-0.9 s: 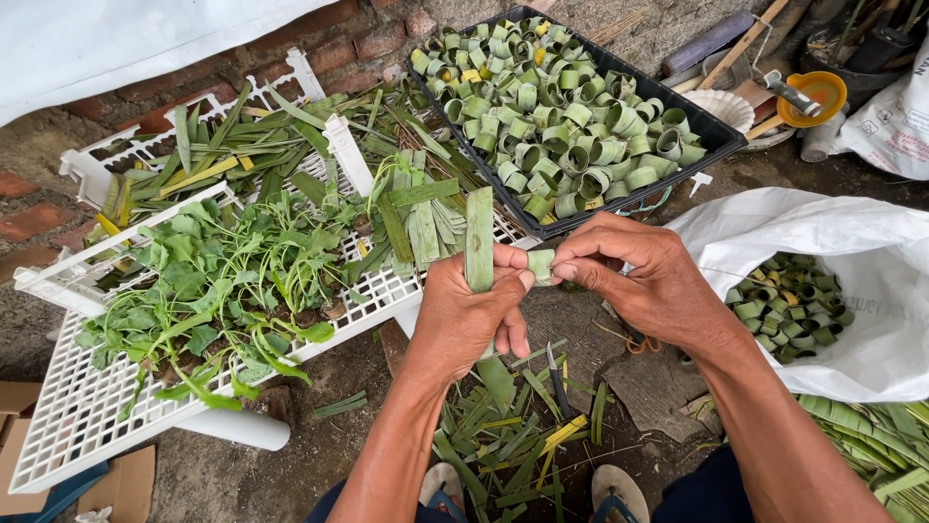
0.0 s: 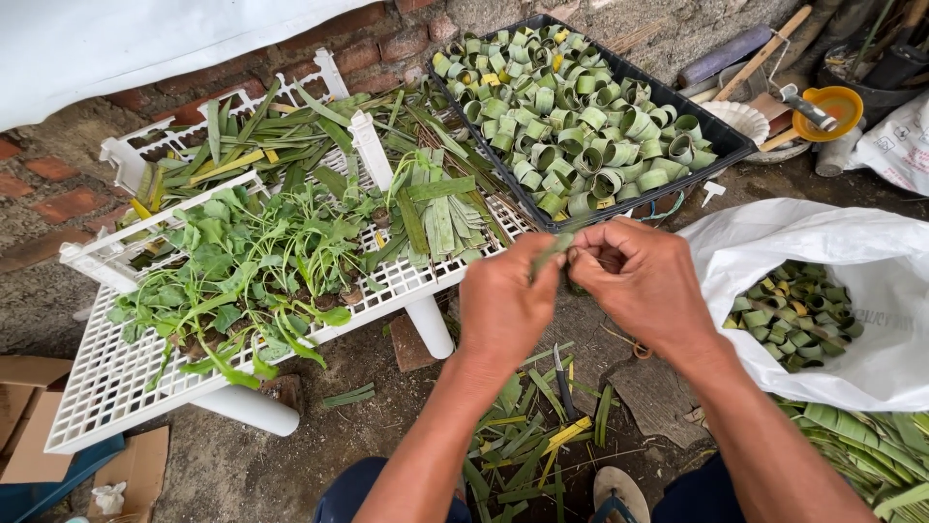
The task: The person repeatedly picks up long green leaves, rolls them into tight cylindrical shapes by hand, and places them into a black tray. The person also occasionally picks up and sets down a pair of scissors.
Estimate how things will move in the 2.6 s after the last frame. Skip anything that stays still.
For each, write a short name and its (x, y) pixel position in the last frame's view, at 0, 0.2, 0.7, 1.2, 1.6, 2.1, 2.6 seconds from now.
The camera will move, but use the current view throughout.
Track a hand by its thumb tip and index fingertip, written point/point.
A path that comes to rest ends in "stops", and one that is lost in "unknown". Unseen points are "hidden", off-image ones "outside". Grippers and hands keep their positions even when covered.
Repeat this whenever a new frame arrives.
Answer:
rolled green leaf ring: (566, 247) (559, 232) (627, 231) hidden hidden hidden hidden
wide green leaf strip: (549, 254) (591, 243) (608, 227) (482, 85) (512, 205) (622, 290) (621, 278)
narrow green leaf strip: hidden hidden hidden hidden (514, 256) (553, 314) (531, 311)
thin wooden stick: (733, 295) (745, 312) (776, 357) hidden hidden hidden hidden
left hand: (552, 264)/(560, 250) (554, 261)/(567, 243) (614, 242)/(615, 241) (503, 110)/(503, 104) (525, 213)/(540, 186) (607, 300)/(613, 304) (573, 285)/(585, 293)
right hand: (572, 257)/(568, 257) (582, 236)/(572, 232) (653, 247)/(648, 242) (716, 228)/(699, 226) (694, 236)/(670, 232) (664, 258)/(663, 216) (649, 277)/(626, 254)

